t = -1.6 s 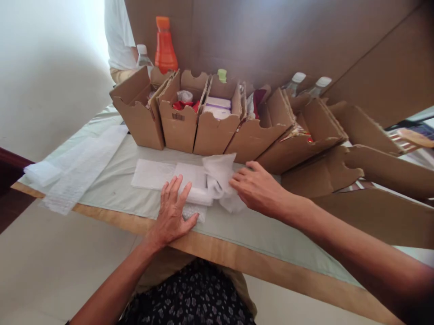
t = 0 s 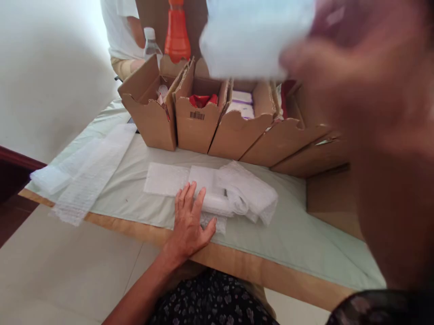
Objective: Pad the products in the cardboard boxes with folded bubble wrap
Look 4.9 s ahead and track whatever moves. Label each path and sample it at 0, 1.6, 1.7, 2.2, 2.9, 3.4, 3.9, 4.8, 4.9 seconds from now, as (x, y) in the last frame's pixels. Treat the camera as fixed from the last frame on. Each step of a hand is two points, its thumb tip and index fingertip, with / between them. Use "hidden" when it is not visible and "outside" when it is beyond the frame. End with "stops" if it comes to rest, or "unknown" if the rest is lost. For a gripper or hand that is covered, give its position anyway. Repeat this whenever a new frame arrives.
bunch of bubble wrap pieces: (217, 191) (217, 191) (217, 191) (217, 191) (217, 191) (211, 198) (159, 165) (121, 143) (106, 146)
folded bubble wrap pad: (256, 38) (232, 189) (232, 189) (232, 189) (239, 164) (242, 193) hidden hidden hidden
folded bubble wrap pad: (162, 93) hidden hidden hidden (187, 183) hidden hidden hidden hidden
right hand: (294, 87)/(284, 99) (233, 196)/(228, 188) (233, 196)/(228, 188) (232, 197)/(226, 189) (260, 182)/(256, 183) (241, 218)/(247, 182) (179, 188)/(173, 159) (129, 154)/(121, 130) (154, 168)/(138, 150)

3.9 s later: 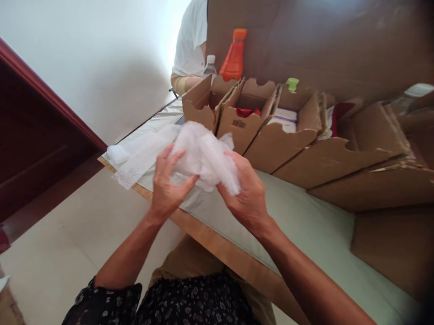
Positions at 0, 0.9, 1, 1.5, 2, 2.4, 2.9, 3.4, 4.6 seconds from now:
cardboard box with white product carton: (397, 253) (397, 253) (397, 253) (397, 253) (397, 253) (397, 253) (397, 253) (397, 253) (336, 258)
bunch of bubble wrap pieces: (202, 158) (167, 139) (157, 141) stops
bubble wrap sheet: hidden hidden (186, 161) (174, 157) (154, 137) (157, 136) hidden hidden hidden
left hand: (196, 174)/(185, 151) (156, 135)/(151, 125) (150, 136)/(145, 124) (145, 168)/(137, 147) (154, 155)/(139, 125) (172, 156)/(170, 137) (169, 158)/(167, 135) (197, 195)/(200, 167) (290, 281)/(289, 248)
right hand: (217, 178)/(221, 152) (176, 148)/(175, 129) (193, 163)/(184, 146) (188, 153)/(193, 161) (169, 146)/(159, 133) (193, 165)/(184, 156) (208, 187)/(200, 178) (361, 302)/(360, 281) unknown

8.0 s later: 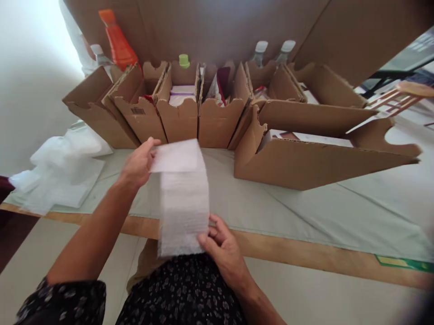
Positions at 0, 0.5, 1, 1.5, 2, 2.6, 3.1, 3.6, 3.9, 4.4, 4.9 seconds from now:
long bubble wrap strip: (183, 197) (202, 200) (197, 206) (198, 191) (203, 189) (201, 191) (201, 196) (204, 201) (207, 202) (206, 203) (202, 220)
left hand: (151, 140)/(157, 143) (183, 253)/(194, 225) (179, 246)/(190, 248) (186, 231)/(191, 219) (187, 219)/(191, 205) (188, 220)/(192, 210) (186, 227)/(193, 220) (190, 232)/(194, 221) (191, 214)/(195, 207) (195, 210)/(198, 204) (191, 241)/(195, 227)
right hand: (198, 239)/(197, 221) (206, 236)/(200, 230) (211, 183)/(206, 172) (212, 233)/(210, 211) (213, 238)/(208, 230) (218, 228)/(213, 219) (216, 231)/(211, 219) (218, 227)/(212, 221) (216, 230)/(216, 214) (221, 225)/(219, 210) (217, 228)/(211, 219)

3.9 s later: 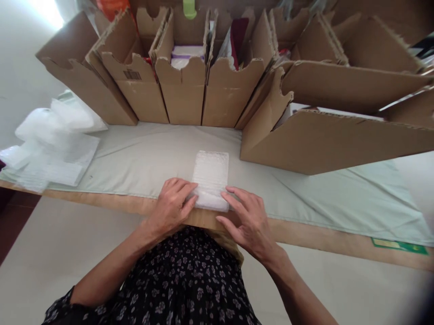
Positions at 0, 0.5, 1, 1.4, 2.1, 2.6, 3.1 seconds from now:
long bubble wrap strip: (211, 182) (210, 184) (206, 200) (199, 211) (267, 151) (327, 98) (317, 94)
left hand: (194, 194)/(198, 187) (198, 191)/(201, 184) (194, 220)/(198, 207) (198, 211)/(203, 197) (205, 216)/(204, 194) (208, 221)/(218, 213) (210, 222)/(220, 216)

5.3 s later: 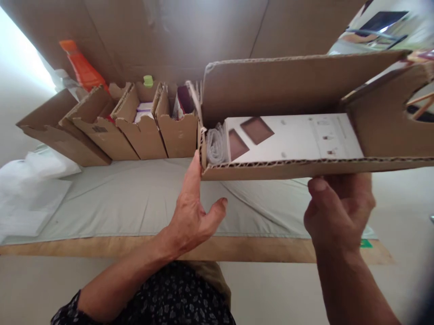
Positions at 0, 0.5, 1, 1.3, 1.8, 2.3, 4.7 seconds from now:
cardboard box with white product carton: (305, 126) (299, 181) (323, 181) (320, 176) (311, 136) (296, 125) (240, 131)
cardboard box with white product carton: (257, 120) (257, 120) (257, 120) (257, 120) (257, 120) (257, 120) (201, 155)
long bubble wrap strip: (216, 145) (250, 187) hidden hidden hidden hidden hidden
left hand: (219, 197)/(206, 157) (260, 263)/(242, 206) (241, 247)/(255, 226) (203, 214)/(212, 205) (198, 210)/(205, 203) (201, 213)/(208, 206) unknown

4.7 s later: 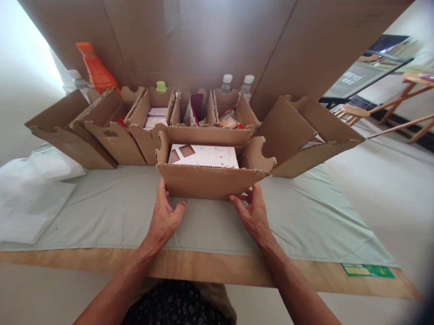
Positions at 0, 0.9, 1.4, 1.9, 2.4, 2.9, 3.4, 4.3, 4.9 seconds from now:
bubble wrap strip: hidden (23, 209) (34, 206) (62, 236) (173, 224) (172, 229) (134, 219) (131, 223) (131, 223)
bubble wrap sheet: hidden hidden hidden hidden hidden hidden hidden (1, 147) (70, 209)
right hand: (231, 193)/(241, 177) (226, 196)/(235, 191) (225, 197)/(235, 191) (178, 262)/(181, 224) (193, 225)/(203, 207) (201, 235)/(199, 219) (159, 249)/(152, 238) (159, 246)/(156, 243) (159, 231)/(158, 215)

